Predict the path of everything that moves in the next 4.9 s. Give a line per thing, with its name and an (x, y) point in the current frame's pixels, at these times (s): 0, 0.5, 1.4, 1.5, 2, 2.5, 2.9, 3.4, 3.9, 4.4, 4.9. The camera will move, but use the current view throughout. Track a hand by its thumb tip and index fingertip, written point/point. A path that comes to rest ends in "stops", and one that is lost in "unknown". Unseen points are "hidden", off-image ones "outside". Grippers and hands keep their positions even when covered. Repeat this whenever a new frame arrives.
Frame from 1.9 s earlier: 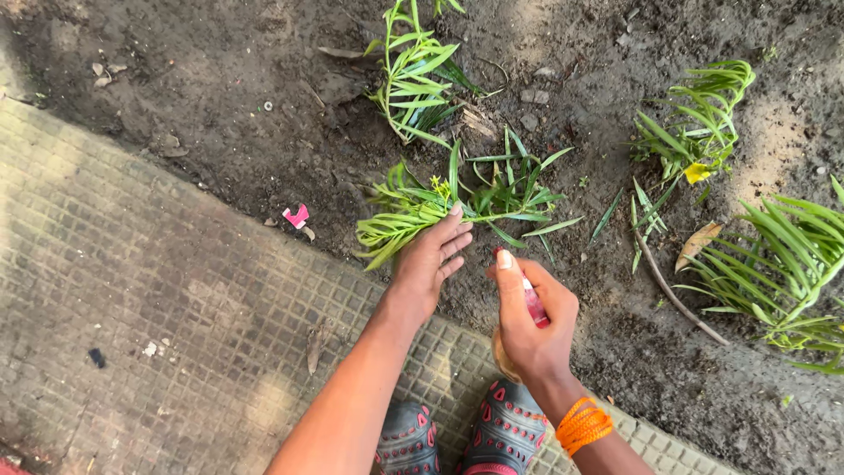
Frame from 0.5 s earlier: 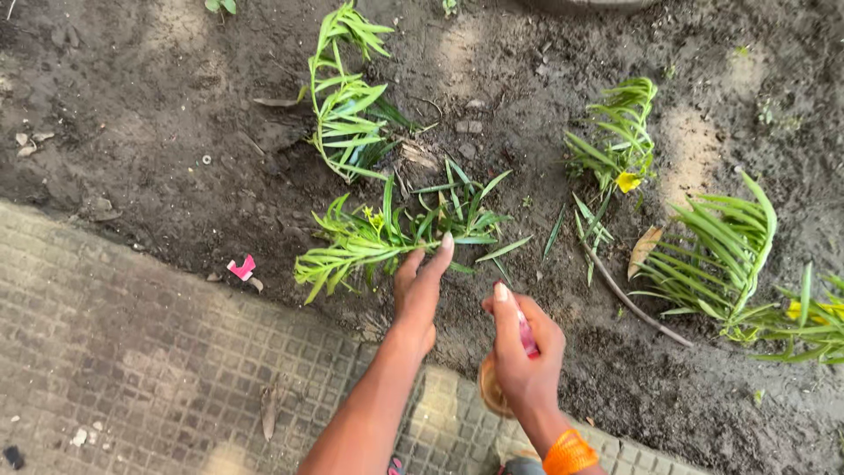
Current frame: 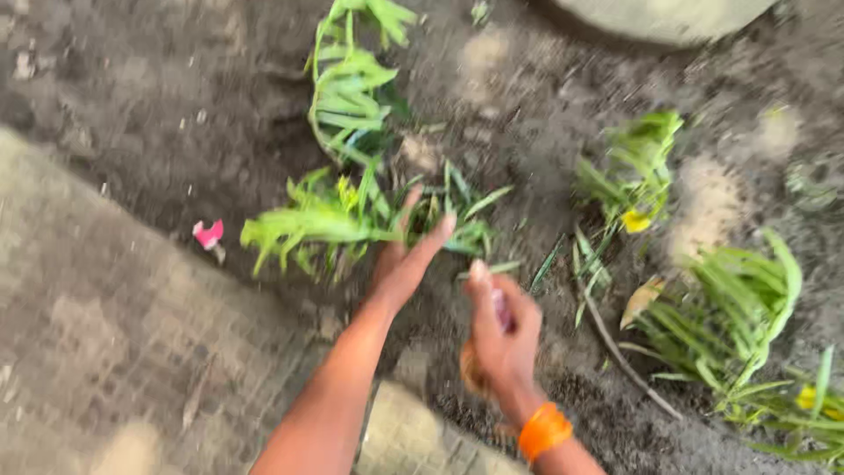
clear amber spray bottle with red trigger: (488, 347) (485, 363) (492, 360) (489, 356) (488, 356) (479, 356) (485, 351) (482, 365) (493, 359) (494, 354) (484, 357)
left hand: (447, 221)/(418, 191) (441, 225)/(441, 217) (444, 219)/(451, 236) (441, 213)/(449, 233) (438, 210)/(442, 220) (436, 217)/(442, 232) (432, 216)/(432, 204) (424, 236)/(433, 193) (416, 243)/(427, 199) (416, 235)/(428, 201) (416, 234)/(416, 191)
right hand: (478, 275)/(465, 296) (466, 285)/(461, 307) (455, 284)/(444, 291) (449, 283)/(446, 300) (440, 282)/(449, 307) (430, 286)/(429, 292) (436, 278)/(440, 292) (427, 295)/(428, 301) (443, 285)/(445, 288) (443, 281)/(451, 293) (426, 288)/(433, 298)

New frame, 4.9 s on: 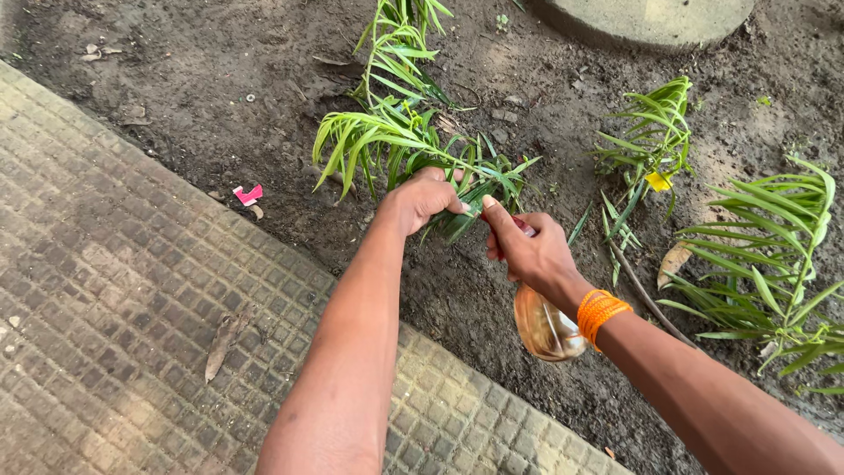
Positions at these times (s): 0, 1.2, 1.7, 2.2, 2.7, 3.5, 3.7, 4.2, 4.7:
clear amber spray bottle with red trigger: (542, 298) (529, 306) (544, 301) (544, 299) (530, 308) (535, 309) (531, 311) (530, 293) (535, 300)
left hand: (464, 208)/(465, 178) (459, 197)/(456, 193) (461, 203)/(460, 202) (461, 199)/(450, 202) (463, 195)/(467, 205) (454, 185)/(464, 205) (449, 195)/(457, 206) (446, 209)/(453, 181) (447, 209)/(455, 186)
right hand: (487, 201)/(486, 238) (469, 211)/(468, 245) (497, 199)/(496, 240) (490, 207)/(499, 248) (463, 224)/(475, 266) (472, 217)/(482, 261) (466, 223)/(476, 268) (483, 198)/(485, 245) (489, 200)/(485, 240)

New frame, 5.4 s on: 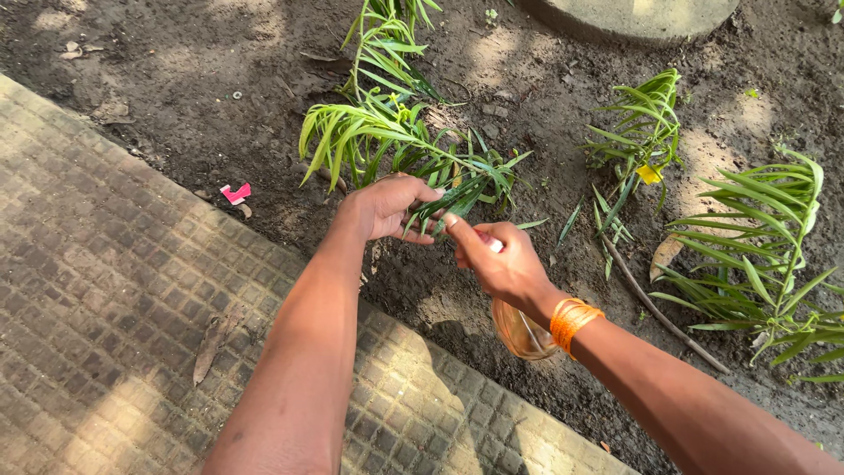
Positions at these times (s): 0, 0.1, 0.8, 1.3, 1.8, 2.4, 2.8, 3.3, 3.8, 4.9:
clear amber spray bottle with red trigger: (517, 303) (515, 301) (530, 292) (532, 299) (540, 295) (548, 296) (556, 295) (569, 291) (573, 289) (575, 286)
left hand: (440, 194)/(441, 203) (441, 192)/(443, 204) (446, 195)/(442, 201) (444, 200)/(433, 180) (444, 196)/(433, 182) (429, 210)/(392, 235) (470, 202)/(466, 188) (493, 196)/(475, 192) (536, 195)/(491, 175) (511, 181)/(506, 182)
right hand: (451, 223)/(466, 268) (456, 214)/(465, 260) (486, 195)/(482, 228) (486, 199)/(481, 232) (502, 192)/(492, 226) (527, 192)/(516, 227) (529, 197)/(522, 240) (541, 196)/(534, 239) stops

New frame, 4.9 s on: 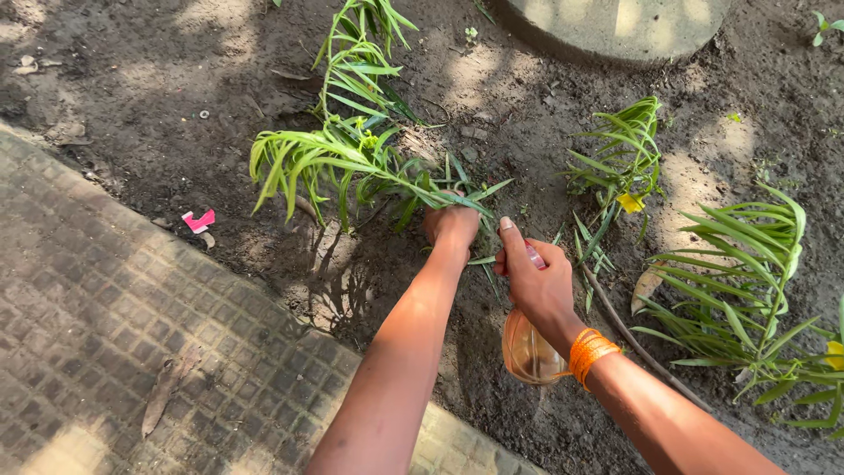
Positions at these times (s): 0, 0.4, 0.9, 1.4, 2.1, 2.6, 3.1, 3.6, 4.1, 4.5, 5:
clear amber spray bottle with red trigger: (534, 323) (534, 330) (525, 343) (529, 346) (530, 355) (529, 360) (531, 361) (534, 361) (529, 353) (526, 347) (519, 346)
left hand: (480, 203)/(475, 203) (477, 226)/(478, 225) (463, 230)/(470, 228) (453, 254)/(465, 229) (447, 259)/(454, 237) (444, 265)/(453, 237) (446, 254)/(454, 242) (446, 250)/(449, 247) (445, 245)/(454, 243) (446, 245)/(459, 244) (456, 244)/(458, 244)
right hand: (505, 225)/(500, 267) (501, 231)/(497, 273) (487, 233)/(485, 280) (478, 242)/(483, 287) (464, 255)/(479, 303) (454, 266)/(474, 309) (460, 263)/(472, 306) (456, 271)/(473, 307) (467, 254)/(477, 299) (468, 242)/(477, 290) (475, 242)/(477, 285)

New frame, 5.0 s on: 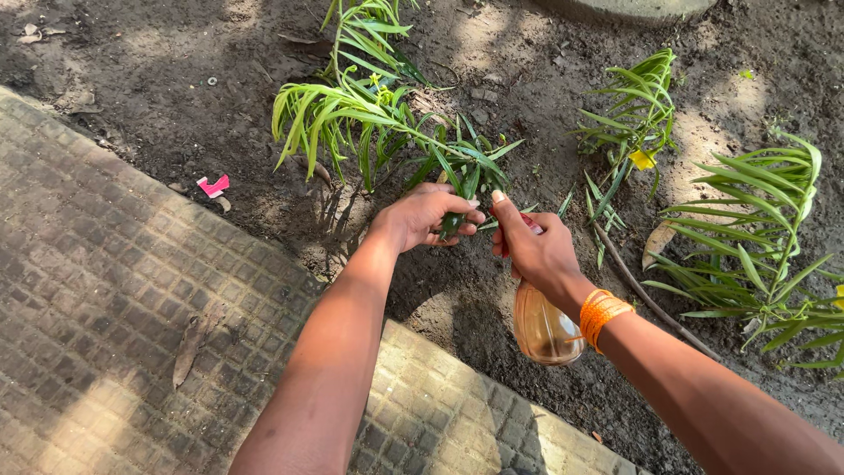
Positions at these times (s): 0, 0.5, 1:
left hand: (475, 206)/(477, 207) (485, 202)/(480, 199) (480, 185)/(476, 178)
right hand: (498, 200)/(498, 245) (522, 197)/(513, 243) (507, 208)/(495, 244)

